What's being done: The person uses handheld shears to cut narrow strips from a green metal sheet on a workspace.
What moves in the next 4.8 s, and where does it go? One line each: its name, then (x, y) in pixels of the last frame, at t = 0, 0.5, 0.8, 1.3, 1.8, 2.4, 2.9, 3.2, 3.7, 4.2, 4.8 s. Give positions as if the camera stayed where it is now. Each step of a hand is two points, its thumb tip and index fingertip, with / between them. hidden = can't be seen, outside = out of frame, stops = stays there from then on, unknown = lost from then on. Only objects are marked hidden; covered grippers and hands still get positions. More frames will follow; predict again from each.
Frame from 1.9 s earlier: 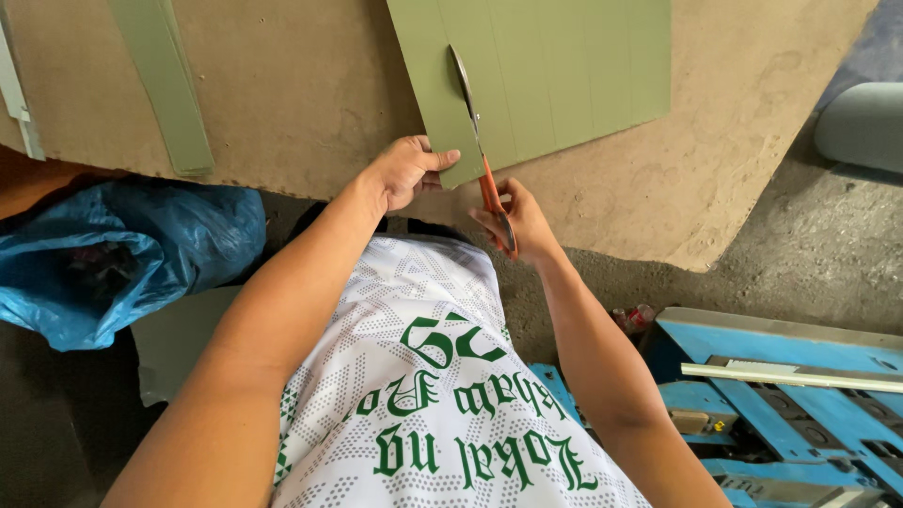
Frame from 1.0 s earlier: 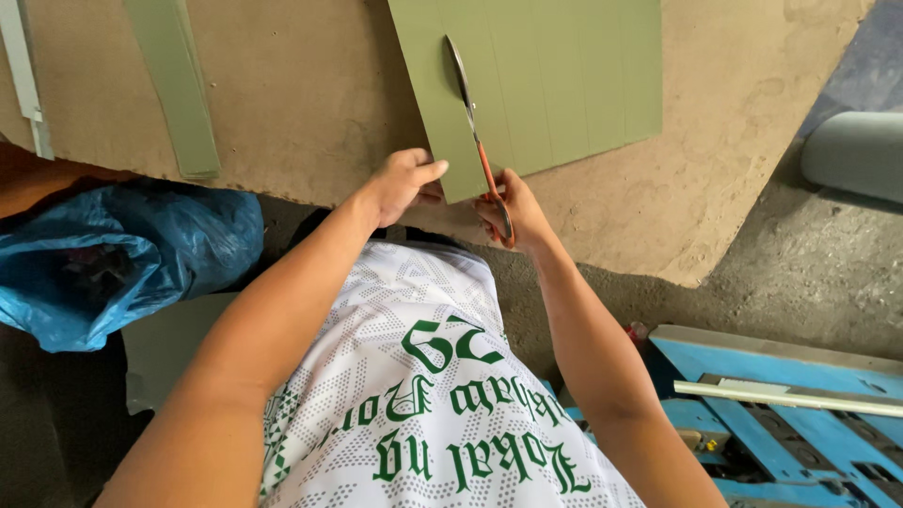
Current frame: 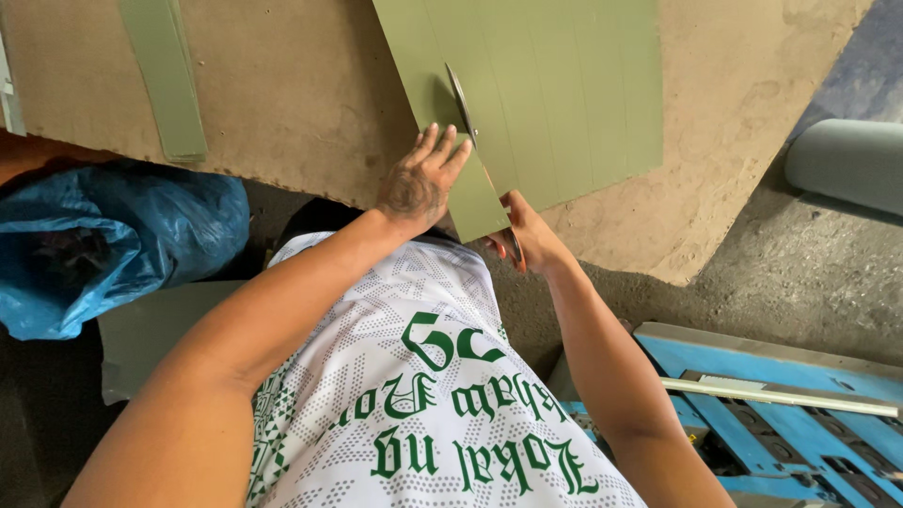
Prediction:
orange-handled metal shears: (473, 138) (476, 132) (477, 132) (473, 123) (470, 120) (472, 125) (465, 106) (468, 110) (463, 85) (462, 51) (459, 53)
green metal sheet: (533, 99) (536, 96) (533, 91) (530, 91) (527, 82) (532, 81) (538, 86) (543, 83) (552, 79) (628, 49) (628, 49)
left hand: (448, 178)/(464, 139) (446, 178)/(468, 137) (459, 184)/(470, 141) (461, 181)/(468, 138) (455, 189)/(468, 141) (437, 187)/(469, 143) (425, 196)/(472, 151) (434, 198)/(471, 151) (445, 201)/(478, 152) (449, 206)/(483, 158) (471, 217)/(488, 162)
right hand: (481, 226)/(493, 210) (484, 221)/(487, 207) (482, 215)/(491, 201) (477, 199)/(487, 190) (474, 185)/(480, 170) (475, 185)/(482, 175) (483, 172)/(478, 158) (482, 174)/(481, 157) (476, 146)/(477, 137) (473, 122)/(471, 109) (470, 115)/(472, 99)

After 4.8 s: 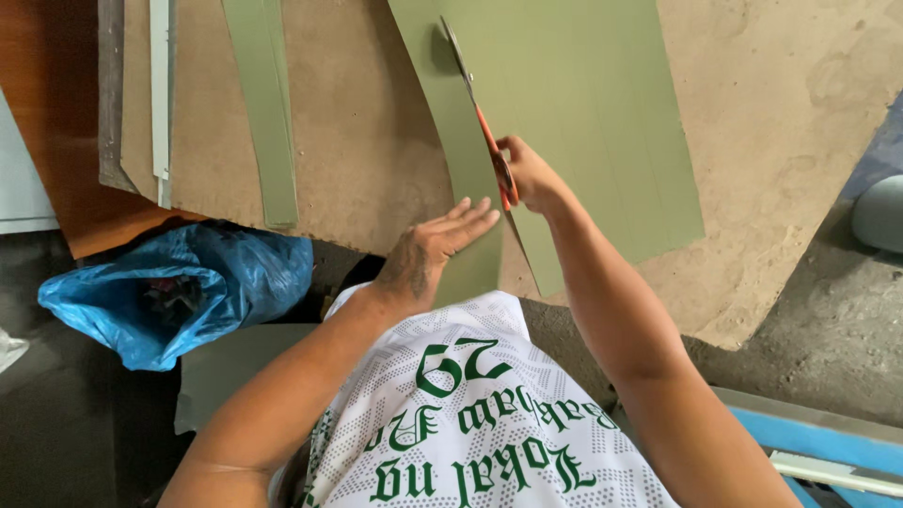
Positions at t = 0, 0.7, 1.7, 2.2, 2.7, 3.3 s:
orange-handled metal shears: (477, 107) (476, 95) (476, 54) (474, 55) (469, 35) (480, 131)
narrow green metal strip: (463, 148) (465, 148) (472, 145) (468, 143) (470, 138) (375, 101)
left hand: (481, 260)/(495, 209) (485, 261)/(499, 214) (488, 276)/(499, 220) (486, 267)/(496, 215) (489, 251)/(494, 198) (336, 224)/(349, 185)
right hand: (489, 162)/(492, 147) (485, 146)/(495, 140) (491, 113)/(501, 95) (494, 115)/(492, 105) (476, 86)/(492, 80) (498, 179)/(506, 171)

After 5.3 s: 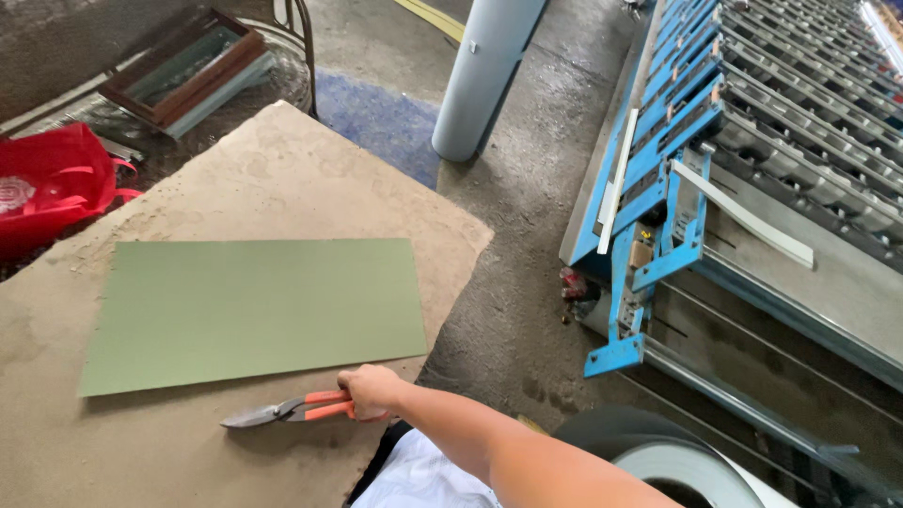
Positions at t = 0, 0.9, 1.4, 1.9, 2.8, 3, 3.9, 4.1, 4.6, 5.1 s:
orange-handled metal shears: (296, 409) (333, 336) (344, 295) (340, 290) (400, 332) (396, 341) (375, 340) stops
green metal sheet: (260, 310) (260, 310) (260, 310) (260, 310) (265, 316) (267, 313) (287, 306) stops
left hand: (263, 459)/(259, 483) (342, 349)/(340, 363) unknown
right hand: (355, 411)/(345, 389) (386, 337)/(385, 332) (383, 305)/(379, 277) (383, 302)/(378, 285) (435, 343)/(426, 338) (431, 346)/(424, 347) (412, 345)/(412, 348) (409, 352)/(404, 351) (419, 353)/(410, 353) (415, 355)/(413, 354)

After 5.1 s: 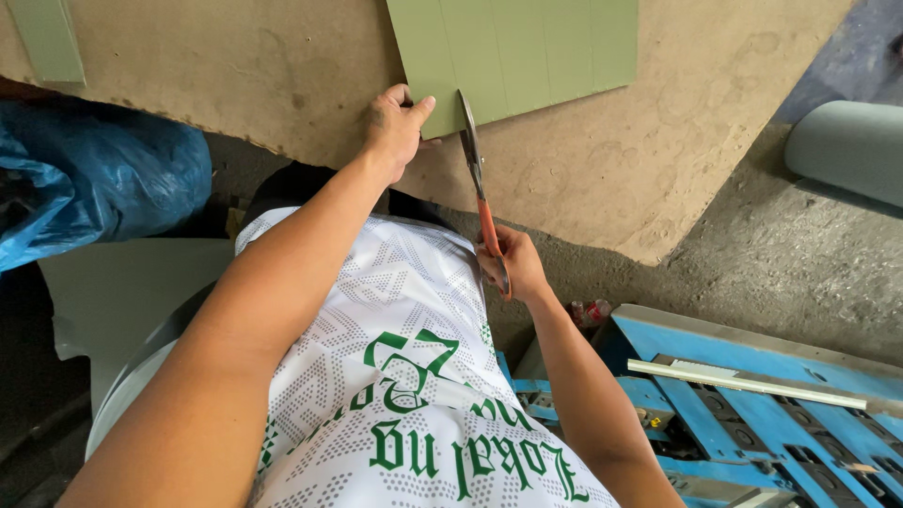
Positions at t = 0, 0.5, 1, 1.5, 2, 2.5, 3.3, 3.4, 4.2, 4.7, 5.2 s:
orange-handled metal shears: (481, 195) (481, 169) (482, 169) (481, 143) (481, 142) (482, 130) (483, 133) (484, 132) (490, 114) (473, 144) (463, 120)
green metal sheet: (514, 56) (517, 55) (518, 53) (517, 47) (519, 45) (518, 51) (523, 55) (523, 54) (533, 56) (502, 56) (496, 66)
left hand: (432, 98)/(429, 110) (436, 101)/(434, 110) (437, 102)/(438, 107) (441, 106)/(443, 112) (441, 106)/(443, 112) (447, 118)/(452, 123) (447, 119)/(447, 128) (451, 127)/(456, 134) (456, 129)/(461, 139) (426, 114)/(435, 70) (433, 150)/(444, 112)
right hand: (477, 253)/(479, 248) (473, 228)/(488, 215) (479, 233)/(492, 217) (475, 208)/(493, 201) (480, 213)/(490, 200) (472, 190)/(489, 184) (477, 199)/(492, 190) (475, 192)/(492, 185) (483, 184)/(493, 173) (473, 213)/(483, 206) (471, 212)/(480, 197)

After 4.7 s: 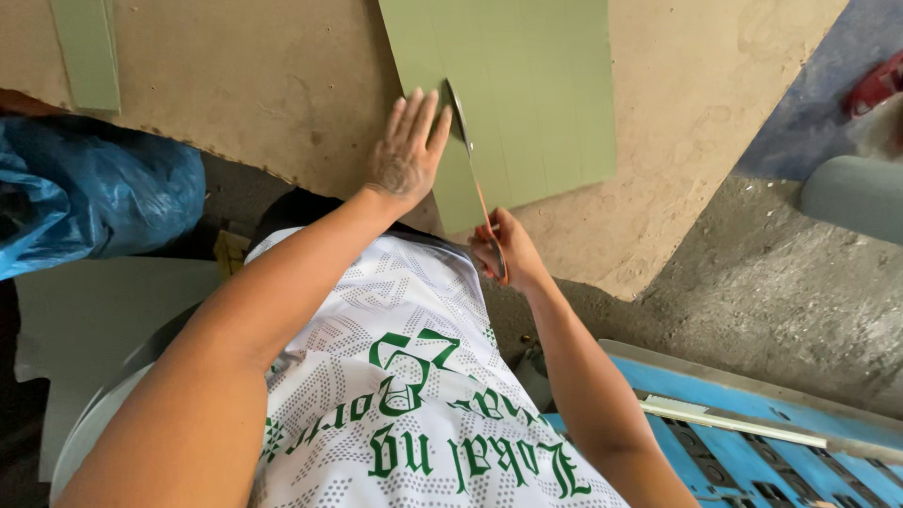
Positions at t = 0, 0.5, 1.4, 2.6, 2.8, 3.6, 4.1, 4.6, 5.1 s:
orange-handled metal shears: (474, 175) (466, 152) (465, 130) (469, 124) (470, 132) (463, 115) (454, 89) (456, 61) (455, 70)
green metal sheet: (508, 99) (502, 107) (506, 101) (507, 93) (507, 90) (512, 83) (514, 91) (546, 86) (546, 86)
left hand: (432, 145)/(443, 106) (437, 178)/(449, 144) (434, 187)/(457, 144) (439, 188)/(461, 143) (441, 186)/(461, 143) (434, 187)/(461, 142) (446, 193)/(467, 149) (453, 199)/(471, 157) (454, 198)/(471, 152)
right hand: (472, 239)/(481, 233) (471, 238)/(479, 225) (474, 221)/(476, 204) (468, 191)/(476, 186) (470, 191)/(475, 187) (467, 171)/(472, 161) (470, 154)/(469, 142) (469, 134)/(469, 122) (471, 135)/(469, 122)

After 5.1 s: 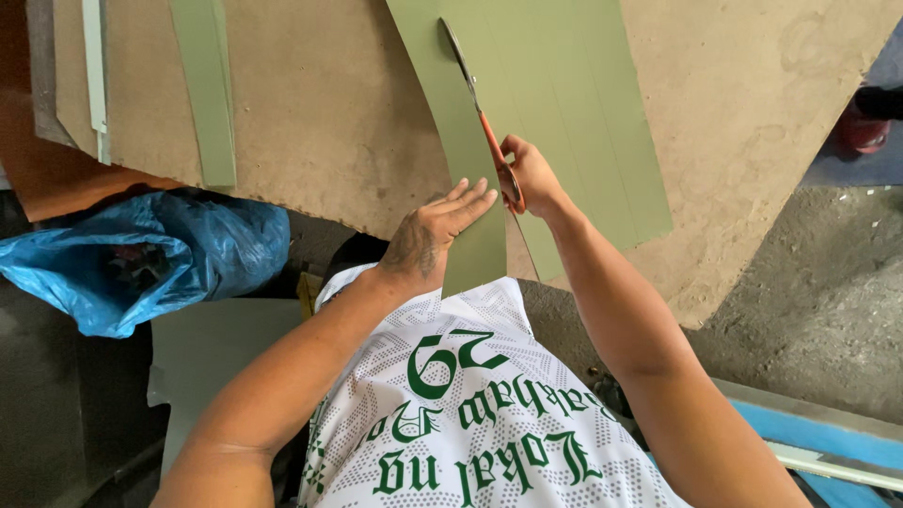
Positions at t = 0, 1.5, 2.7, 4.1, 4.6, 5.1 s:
orange-handled metal shears: (481, 114) (475, 70) (482, 47) (478, 63) (434, 125) (453, 116)
narrow green metal strip: (463, 145) (468, 149) (484, 159) (402, 157) (258, 117) outside
left hand: (479, 236)/(492, 190) (487, 252)/(496, 203) (494, 277)/(508, 226) (383, 245)/(397, 204) (165, 200)/(210, 188) (163, 72)/(135, 42)
right hand: (501, 172)/(499, 160) (484, 128)/(490, 128) (482, 106)/(492, 103) (480, 120)/(490, 120) (436, 179)/(460, 161) (457, 169)/(478, 152)

